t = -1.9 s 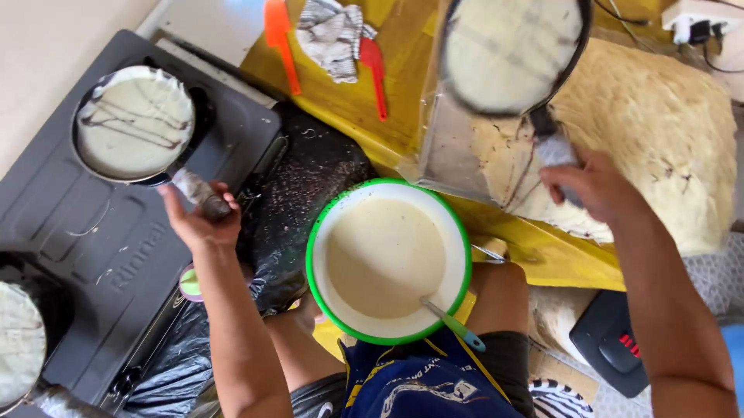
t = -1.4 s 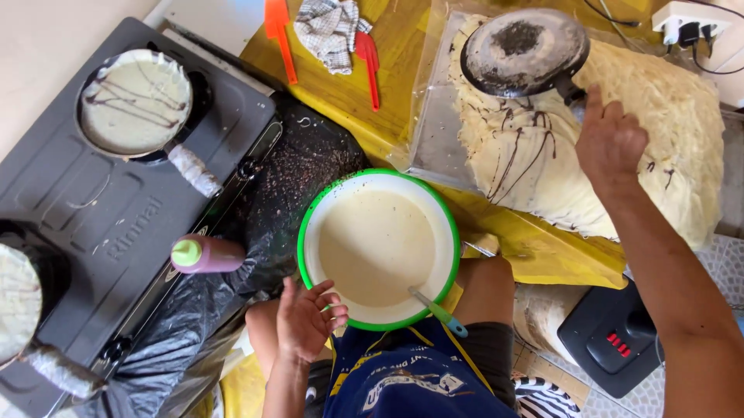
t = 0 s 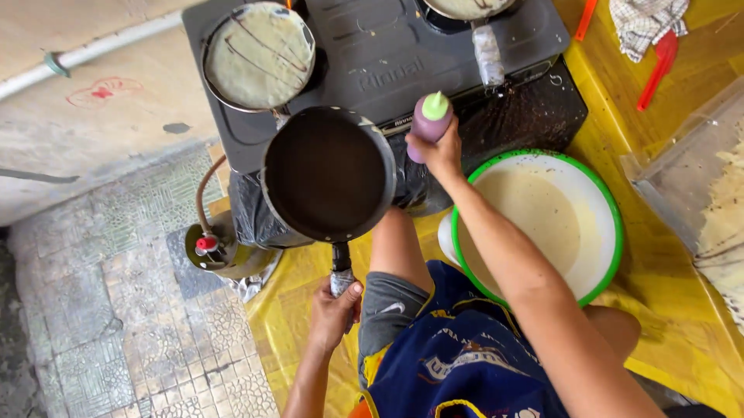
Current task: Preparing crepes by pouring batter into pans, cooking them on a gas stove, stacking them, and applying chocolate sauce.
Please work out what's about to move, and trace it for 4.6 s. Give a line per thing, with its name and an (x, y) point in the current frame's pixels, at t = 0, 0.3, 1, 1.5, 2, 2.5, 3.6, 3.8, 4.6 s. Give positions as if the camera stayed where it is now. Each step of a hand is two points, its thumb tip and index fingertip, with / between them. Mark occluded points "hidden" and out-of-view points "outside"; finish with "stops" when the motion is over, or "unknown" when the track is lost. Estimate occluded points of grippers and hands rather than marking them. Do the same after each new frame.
small black frying pan with wrapped handle: (329, 174) (454, 208) (513, 214) (275, 148) (502, 205) (518, 208) (541, 174) (576, 196) (587, 234)
purple squeeze bottle with green cap: (429, 127) (524, 252) (610, 276) (430, 125) stops
metal ladle with green handle: (555, 321) (555, 321) (555, 321) (555, 321) (546, 305) (611, 294) (638, 251) (621, 256) (661, 268)
left hand: (362, 281)/(355, 291) (427, 293)/(414, 304) (467, 289)/(448, 297) (355, 282)/(345, 270) (455, 277)/(426, 286) (462, 251)/(435, 244) (497, 267)/(486, 270) (516, 258)/(503, 272) (508, 295)/(492, 297)
right hand: (405, 138)/(444, 112) (497, 268)/(508, 226) (588, 278)/(600, 251) (406, 145)/(443, 111) (559, 323)/(562, 320) (663, 352)/(668, 336) (705, 343)/(695, 312) (681, 333)/(672, 305) (681, 351)/(700, 328)

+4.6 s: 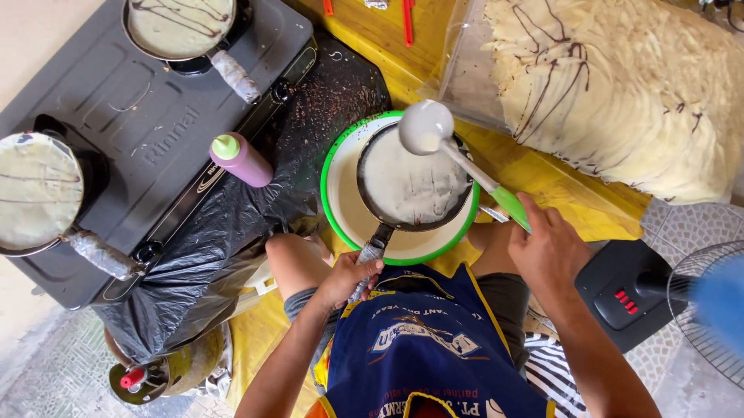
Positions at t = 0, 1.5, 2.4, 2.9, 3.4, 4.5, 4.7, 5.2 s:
small black frying pan with wrapped handle: (415, 174) (390, 182) (374, 186) (297, 140) (32, 190) stops
small black frying pan with wrapped handle: (30, 193) (30, 193) (30, 193) outside (265, 100) (551, 22) (536, 27) (450, 23)
metal ladle with green handle: (471, 171) (462, 217) (461, 247) stops
left hand: (385, 262)/(379, 270) (348, 252)/(327, 252) (359, 248)/(348, 256) (310, 264)/(310, 274) (94, 241)/(118, 249) (244, 286)/(272, 292) (262, 285)/(285, 294) (329, 277)/(334, 282)
right hand: (522, 225)/(520, 200) (492, 240)/(491, 238) (310, 267)/(303, 250) (23, 252)/(41, 260) (378, 197)/(346, 183) (616, 74)/(618, 40) (625, 56)/(610, 18) (567, 51)/(560, 29)

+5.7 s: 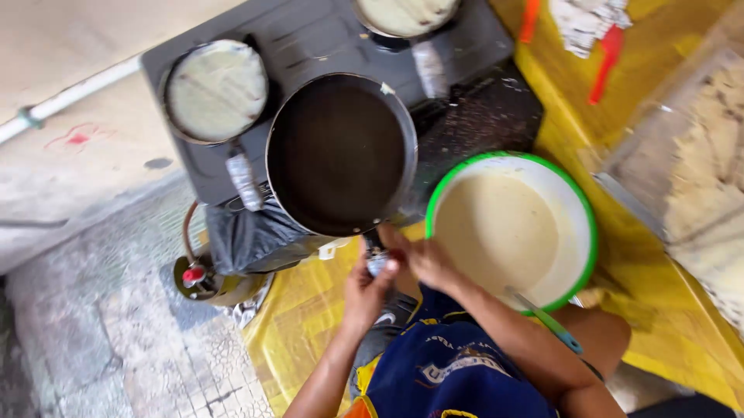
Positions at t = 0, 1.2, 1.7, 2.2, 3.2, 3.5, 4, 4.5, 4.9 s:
small black frying pan with wrapped handle: (342, 154) (476, 232) (226, 175) (358, 166) outside outside (684, 379) (448, 221) (455, 217)
purple squeeze bottle with green cap: hidden (563, 269) (406, 153) (396, 151) (377, 148) stops
metal ladle with green handle: (545, 320) (545, 320) (545, 320) (545, 320) (545, 320) (545, 320) (545, 320) (545, 320) (522, 303)
red silicone spatula: (606, 62) (606, 62) (606, 62) (609, 51) outside outside outside (622, 96) (614, 99)
left hand: (395, 260)/(389, 258) (445, 310)/(429, 311) (316, 276)/(307, 279) (376, 279)/(368, 272) outside outside (561, 384)/(527, 376) (424, 311)/(404, 316) (429, 297)/(412, 315)
right hand: (398, 255)/(392, 244) (551, 283)/(567, 252) (394, 177)/(416, 135) (566, 88)/(599, 68) outside outside outside (593, 133)/(632, 103) (528, 319)/(553, 308)

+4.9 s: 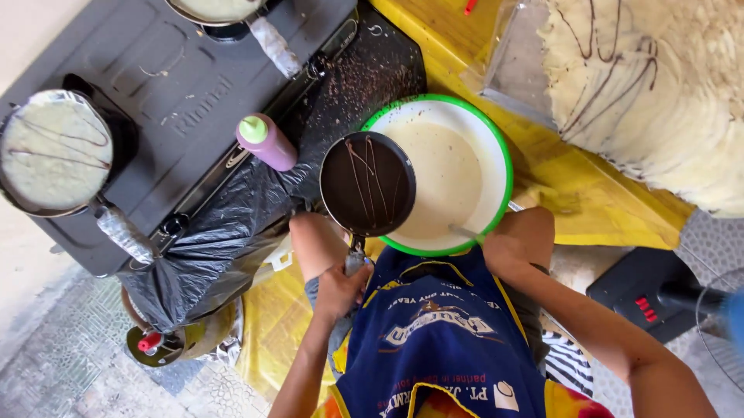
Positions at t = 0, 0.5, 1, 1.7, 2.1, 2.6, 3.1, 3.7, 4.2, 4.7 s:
small black frying pan with wrapped handle: (367, 183) (398, 174) (405, 156) (404, 131) (444, 173) (467, 179) (493, 168) (415, 159) (431, 179) (402, 178)
metal ladle with green handle: (470, 235) (509, 196) (481, 179) (476, 170) (489, 174) (530, 169) (515, 180) (492, 221) (471, 236) (486, 245)
left hand: (373, 268)/(363, 292) (365, 244)/(346, 255) (383, 217)/(378, 235) (406, 232)/(399, 240) (412, 214)/(405, 236) (422, 261)/(412, 262) (450, 270)/(441, 270) (374, 230)/(353, 238) (372, 237)/(352, 225) (403, 243)/(400, 259)
right hand: (480, 246)/(498, 227) (559, 224)/(558, 205) (544, 223)/(533, 200) (555, 215)/(540, 201) (548, 228)/(540, 201) (572, 232)/(575, 208) (583, 239)/(567, 215) (528, 257)/(521, 228) (486, 252)/(480, 238) (327, 70)/(326, 75)

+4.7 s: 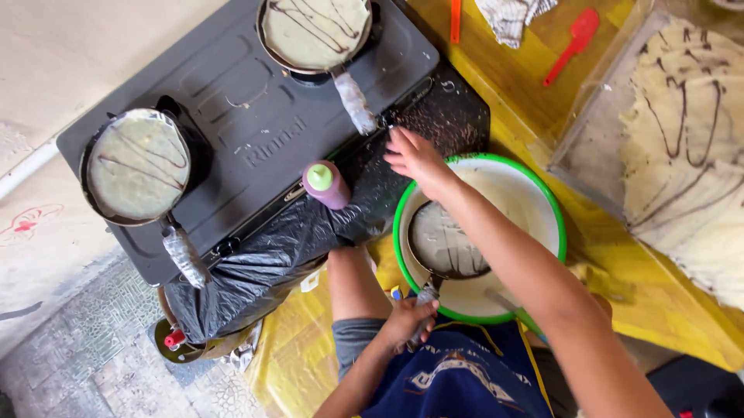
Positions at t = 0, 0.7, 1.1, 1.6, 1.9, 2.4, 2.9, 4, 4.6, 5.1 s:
small black frying pan with wrapped handle: (449, 238) (317, 24) (314, 49) stops
purple squeeze bottle with green cap: (327, 186) (327, 186) (327, 186) (327, 186) (327, 186) (325, 186) (478, 289) (308, 193) (316, 198) (316, 198)
metal ladle with green handle: (516, 311) (516, 311) (516, 311) (516, 311) (516, 311) (516, 311) (516, 311) (516, 311) (511, 298) (566, 300)
small black frying pan with wrapped handle: hidden (576, 52) outside (742, 110) (558, 90) (238, 276) (415, 246) (131, 294) (422, 236) (457, 230)
left hand: (438, 302)/(432, 316) (340, 93)/(355, 108) (391, 160)/(424, 199) (430, 266)/(444, 285) (497, 288)/(487, 248) (311, 364)/(306, 376) (403, 335)/(392, 352) (262, 375)/(271, 379) (402, 317)/(389, 337) (407, 287)/(384, 292)
right hand: (397, 131)/(393, 128) (607, 193)/(593, 195) (705, 248)/(728, 238) outside (573, 221)/(578, 222) (310, 212)/(341, 157) (455, 312)/(463, 262) (300, 214)/(314, 173) (536, 317)/(541, 309) (621, 339)/(620, 315)

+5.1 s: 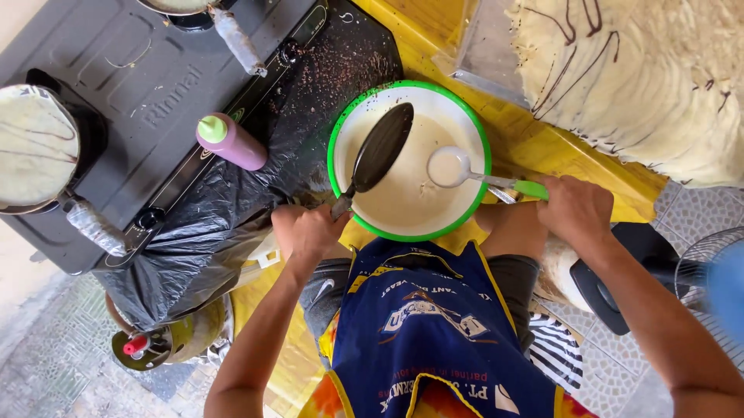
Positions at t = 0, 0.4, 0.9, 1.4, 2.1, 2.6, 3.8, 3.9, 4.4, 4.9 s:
small black frying pan with wrapped handle: (23, 149) (23, 149) (23, 149) (23, 149) (23, 149) (23, 149) (23, 149) (23, 149) outside (379, 71)
metal ladle with green handle: (488, 180) (447, 154) (450, 122) (452, 146) (498, 150) (489, 170) hidden hidden hidden (462, 218)
small black frying pan with wrapped handle: (382, 146) (388, 136) (378, 134) (422, 125) (438, 140) (400, 141) (373, 158) (377, 162) (140, 69) (16, 151)
left hand: (347, 212)/(327, 225) (364, 195)/(356, 216) (359, 212)/(369, 230) (392, 187)/(394, 212) (400, 225)/(392, 238) (361, 213)/(336, 221) (317, 218)/(294, 223) (289, 216)/(268, 219) (159, 200)/(178, 207) (49, 231)/(93, 216)
right hand: (543, 205)/(540, 187) (511, 194)/(502, 169) (513, 168)/(506, 143) (515, 190)/(505, 167) (546, 201)/(552, 178) (523, 207)/(526, 195) (259, 225)/(262, 215) (170, 221)/(189, 224) (40, 178)/(35, 190) (461, 170)/(429, 155)

